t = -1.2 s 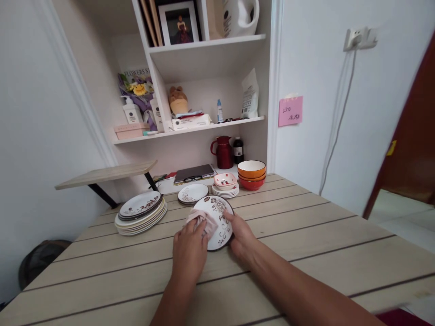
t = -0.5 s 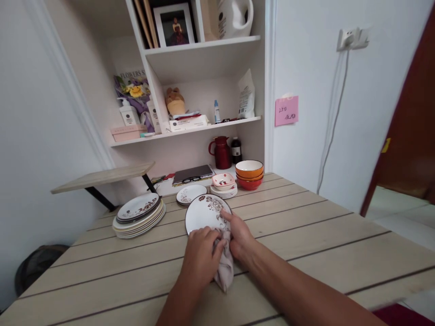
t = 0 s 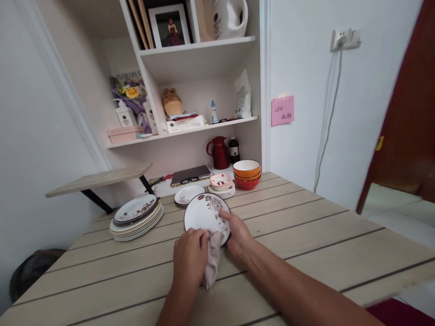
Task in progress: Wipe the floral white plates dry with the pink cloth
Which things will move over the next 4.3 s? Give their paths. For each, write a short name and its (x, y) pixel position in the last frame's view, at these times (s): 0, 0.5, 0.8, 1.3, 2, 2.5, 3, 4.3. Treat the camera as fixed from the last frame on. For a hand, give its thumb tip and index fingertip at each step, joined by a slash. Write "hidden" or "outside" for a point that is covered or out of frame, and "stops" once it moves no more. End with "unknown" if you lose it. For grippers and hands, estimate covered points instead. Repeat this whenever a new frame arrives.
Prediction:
white floral plate with dark rim: (207, 220) (211, 215) (208, 220) (214, 213) (206, 229) (203, 232) (205, 223) (206, 229)
pink cloth: (213, 256) (226, 260) (218, 260) (219, 238) (198, 224) (201, 216) (218, 225) (195, 223)
left hand: (204, 235)/(208, 241) (221, 242)/(224, 245) (211, 234)/(214, 243) (219, 245)/(219, 224) (194, 230)/(197, 217) (206, 231)/(210, 215) (224, 243)/(232, 230) (198, 235)/(204, 221)
right hand: (217, 211)/(215, 207) (221, 206)/(217, 206) (217, 211)/(217, 207) (224, 205)/(217, 206) (214, 214)/(207, 215) (211, 217)/(205, 218) (217, 210)/(210, 219) (217, 212)/(208, 215)

